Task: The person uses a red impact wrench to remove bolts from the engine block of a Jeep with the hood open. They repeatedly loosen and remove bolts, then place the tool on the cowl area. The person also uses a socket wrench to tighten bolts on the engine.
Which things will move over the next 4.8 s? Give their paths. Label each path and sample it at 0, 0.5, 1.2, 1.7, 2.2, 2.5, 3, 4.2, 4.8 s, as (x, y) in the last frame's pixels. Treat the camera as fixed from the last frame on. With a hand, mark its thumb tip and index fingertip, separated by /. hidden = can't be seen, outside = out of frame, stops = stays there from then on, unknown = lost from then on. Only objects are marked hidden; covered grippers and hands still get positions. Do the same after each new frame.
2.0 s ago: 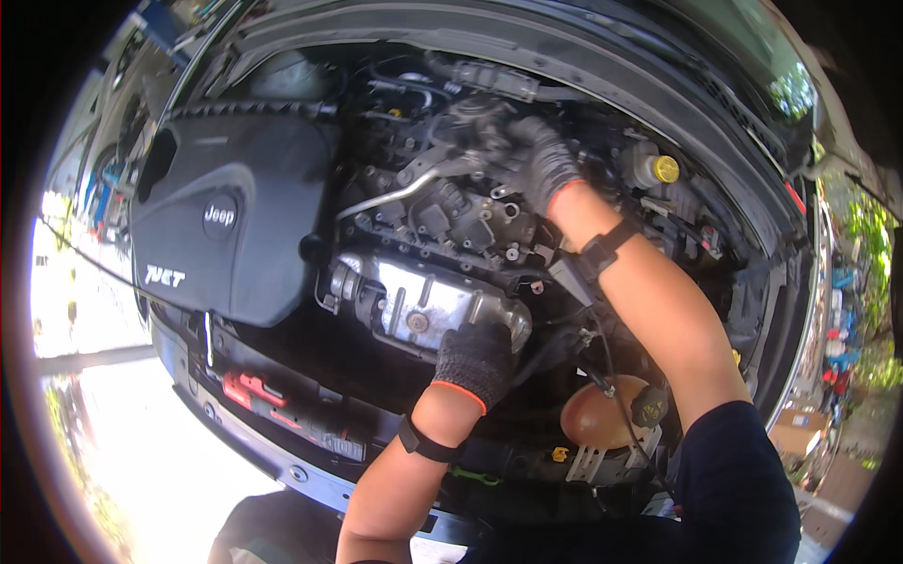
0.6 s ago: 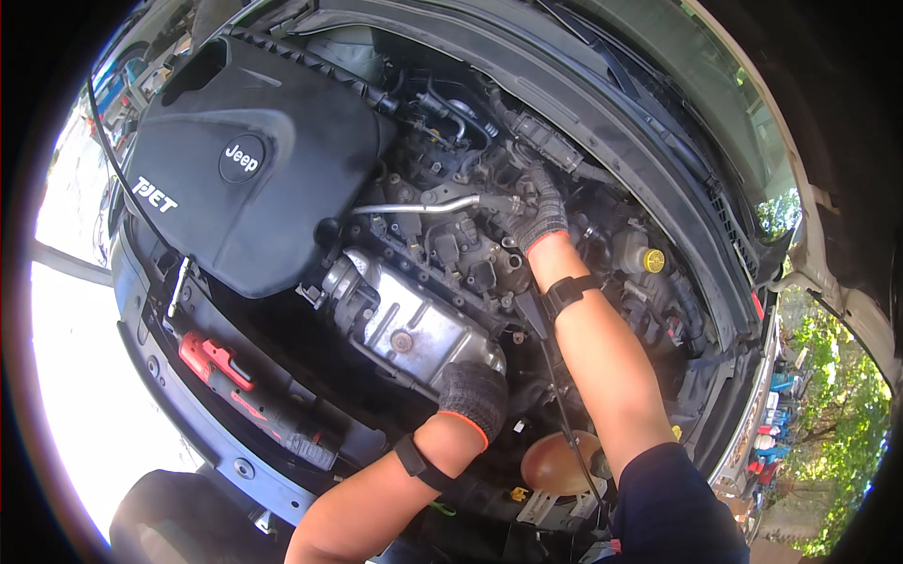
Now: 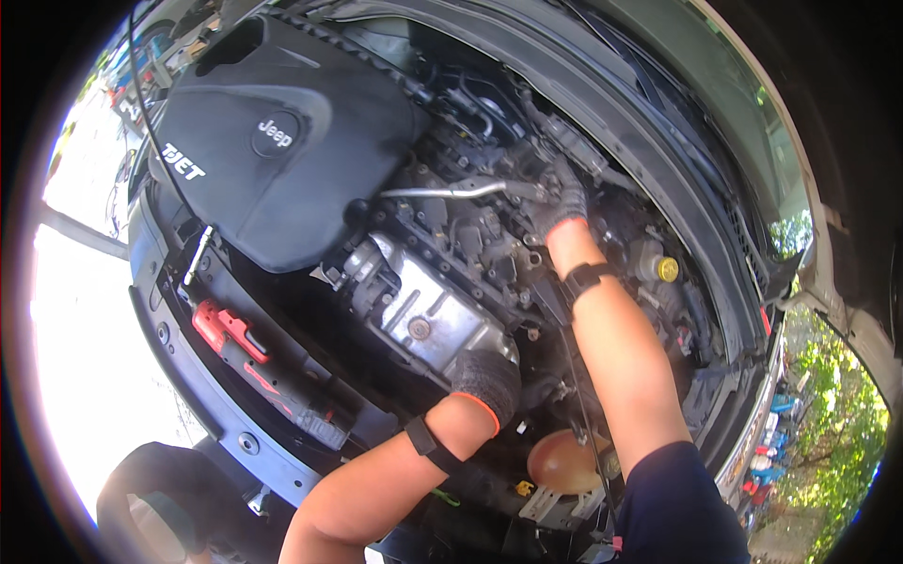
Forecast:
black oil separator housing with silver pipe: (525, 166) (515, 170) (545, 181) (540, 173) (548, 165) (523, 162) (528, 170) (551, 177) (553, 176)
left hand: (503, 389)/(496, 381) (481, 173)/(473, 157) (508, 178)/(505, 175) (518, 195)/(528, 181) (534, 195)/(541, 180) (475, 175)/(485, 163) (525, 210)/(522, 147) (536, 190)/(565, 165) (538, 193)/(559, 163)
right hand: (558, 152)/(556, 166) (548, 158)/(535, 160) (579, 172)/(566, 173) (570, 159)/(564, 168) (572, 150)/(571, 164) (559, 143)/(532, 161) (557, 190)/(542, 200) (641, 407)/(644, 385) (526, 179)/(536, 153)

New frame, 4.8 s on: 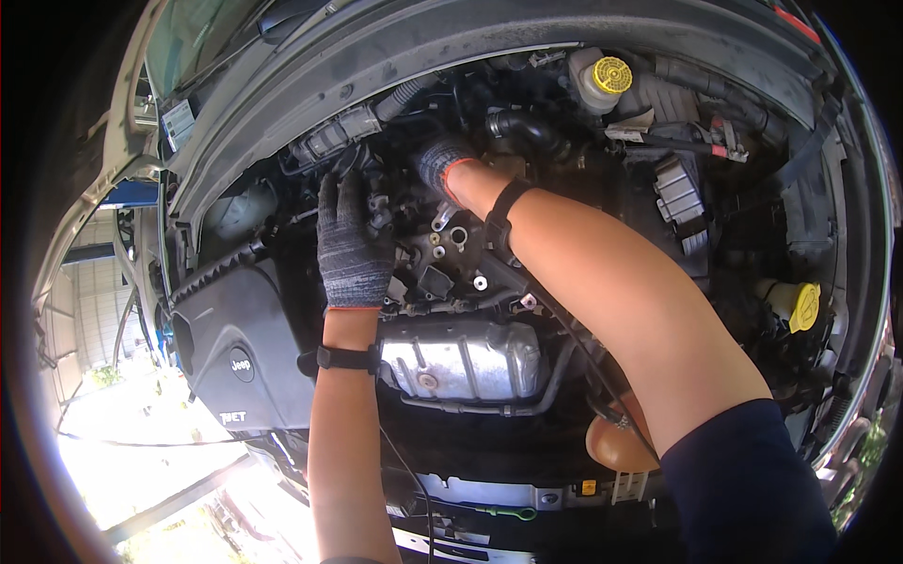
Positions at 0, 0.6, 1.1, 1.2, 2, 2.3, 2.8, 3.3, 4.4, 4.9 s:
black oil separator housing with silver pipe: (364, 180) (386, 158) (352, 180) (359, 177) (355, 180) (351, 178) (354, 177) (354, 186) (362, 183) (362, 183)
left hand: (376, 206)/(351, 168) (385, 203)/(386, 154) (359, 208)/(340, 170) (365, 208)/(352, 169) (357, 204)/(343, 171) (354, 198)/(344, 163) (362, 193)/(343, 164) (375, 223)/(343, 175) (488, 538)/(482, 525) (459, 527)/(452, 514)
right hand: (395, 168)/(377, 141) (425, 133)/(418, 121) (413, 175)/(398, 163) (414, 164)/(403, 151) (415, 165)/(417, 159) (411, 159)/(422, 151) (409, 159)/(421, 151) (421, 160)/(431, 157) (810, 431)/(829, 404) (809, 441)/(828, 410)

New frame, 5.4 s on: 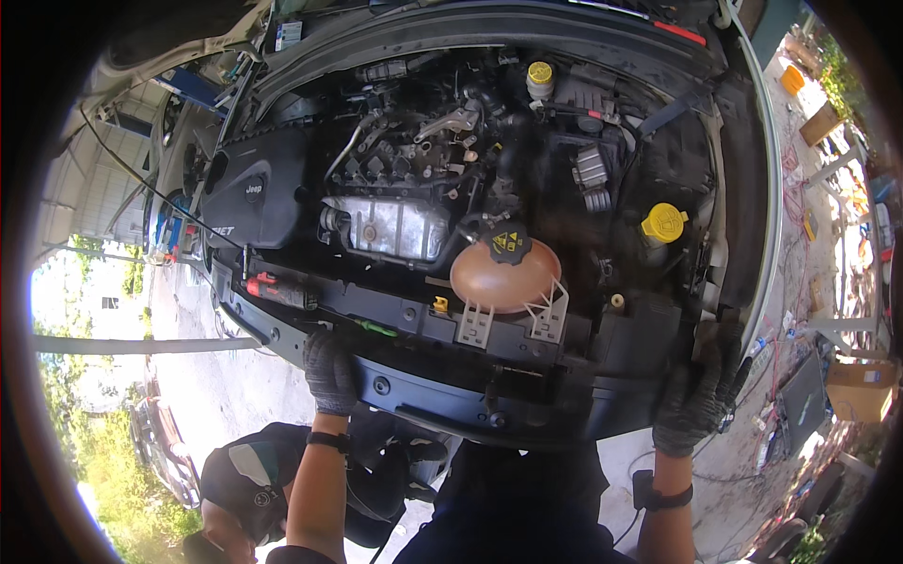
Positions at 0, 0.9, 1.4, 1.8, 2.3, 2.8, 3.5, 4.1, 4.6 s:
left hand: (341, 353)/(339, 339) (395, 257)/(397, 256) (420, 253)/(422, 251) (424, 264)/(429, 264) (427, 264)/(432, 270) (411, 273)/(411, 273) (423, 267)/(411, 267) (404, 269)/(400, 258) (426, 273)/(432, 268)
right hand: (688, 364)/(714, 336) (748, 360)/(754, 337) (421, 188)/(423, 179) (375, 177)/(383, 166) (408, 200)/(411, 189) (422, 156)/(424, 138) (679, 40)/(691, 34) outside outside

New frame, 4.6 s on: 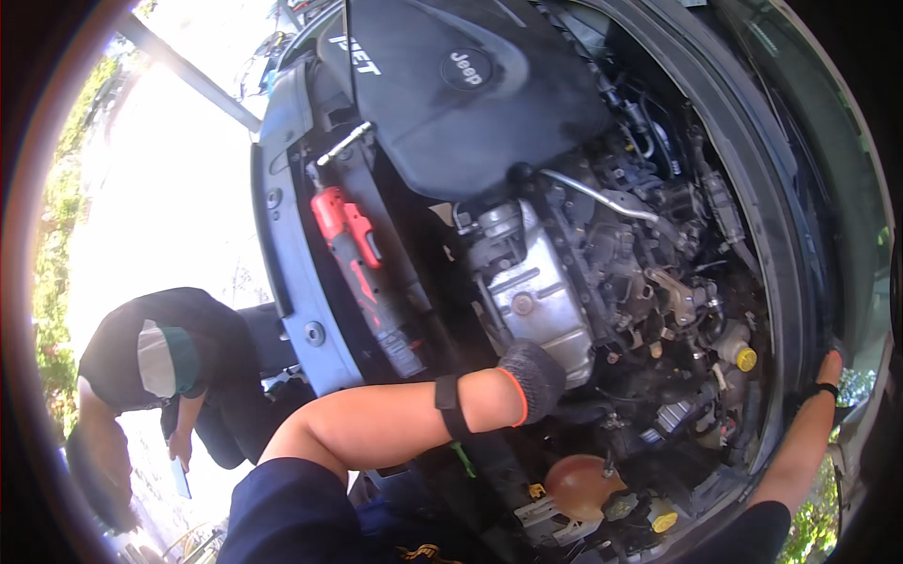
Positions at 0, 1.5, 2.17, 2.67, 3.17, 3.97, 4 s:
red and black cordless ratchet wrench: (360, 272) (360, 272) (357, 263) (353, 544) outside (695, 416) (692, 391)
left hand: (529, 396)/(535, 390) (361, 275)/(365, 255) (309, 317)/(322, 326) (326, 299)/(343, 279) outside (557, 299)/(557, 296) (567, 287)/(566, 287)
right hand: (833, 337)/(833, 343) (442, 422)/(501, 381) (357, 330)/(394, 314) outside/(449, 546) outside (659, 455)/(683, 434) (664, 432)/(689, 413)

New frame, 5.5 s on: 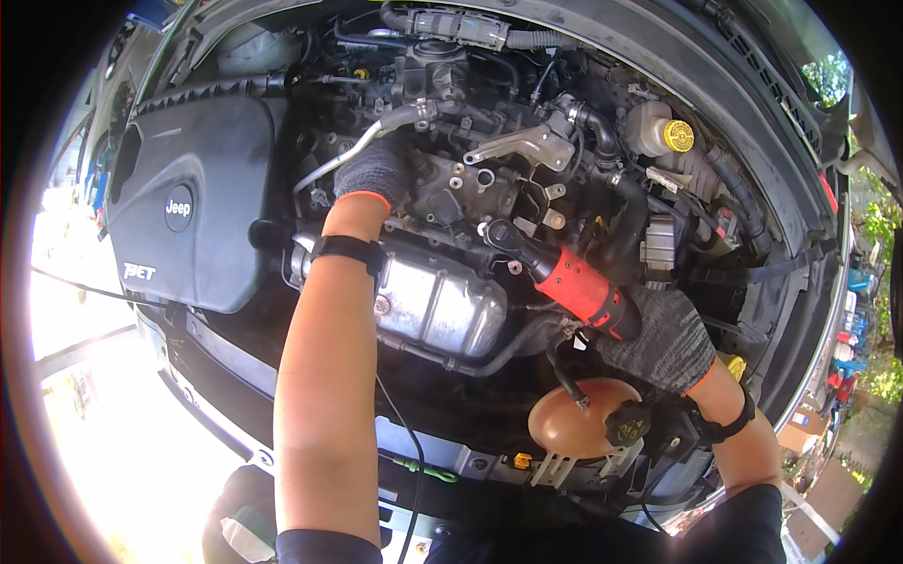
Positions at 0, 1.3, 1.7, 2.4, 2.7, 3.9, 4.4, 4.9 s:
red and black cordless ratchet wrench: (586, 293) (621, 319) (617, 324) (617, 333) (622, 335) (620, 327) (610, 322) (612, 310)
left hand: (408, 172)/(408, 142) (387, 154)/(409, 136) (390, 152)/(414, 140) (382, 148)/(395, 136) (371, 142)/(377, 134) (373, 152)/(393, 137) (388, 149)/(399, 135) (374, 160)/(404, 142)
right hand: (600, 343)/(612, 301) (625, 372)/(638, 333) (628, 380)/(638, 339) (632, 387)/(638, 347) (631, 389)/(641, 348) (625, 375)/(634, 342) (622, 377)/(634, 328) (626, 375)/(641, 315)

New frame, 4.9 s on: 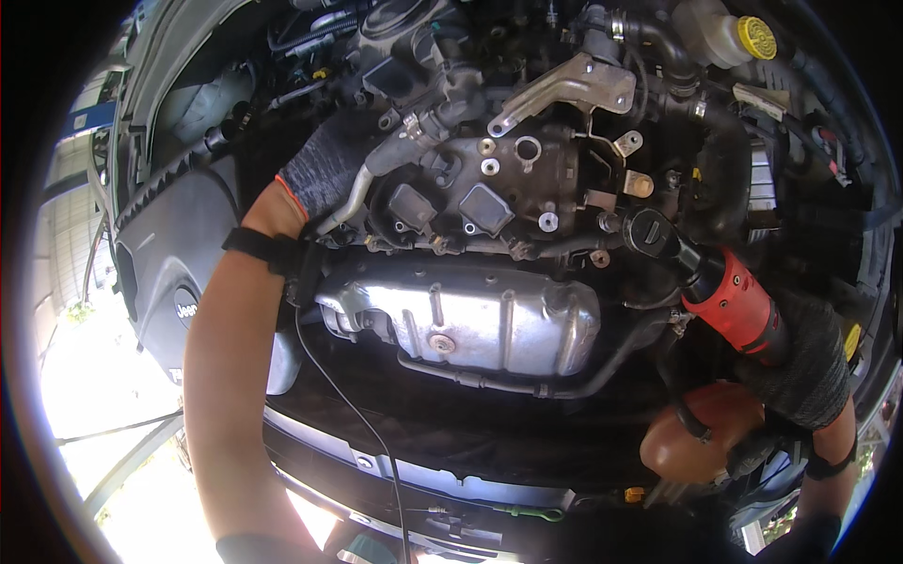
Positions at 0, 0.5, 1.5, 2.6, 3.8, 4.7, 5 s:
red and black cordless ratchet wrench: (738, 307) (785, 321) (565, 533) hidden hidden hidden hidden
black oil separator housing with silver pipe: (406, 54) (404, 69) (479, 97) (479, 152) (485, 162) (485, 158) (504, 154)
left hand: (385, 162)/(413, 126) (400, 157)/(420, 130) (404, 110)/(412, 89) (395, 153)/(404, 137) (394, 162)/(399, 149) (394, 164)/(398, 150) (405, 160)/(410, 144)
right hand: (749, 374)/(765, 296) (780, 390)/(810, 313) (591, 541)/(594, 513) unknown

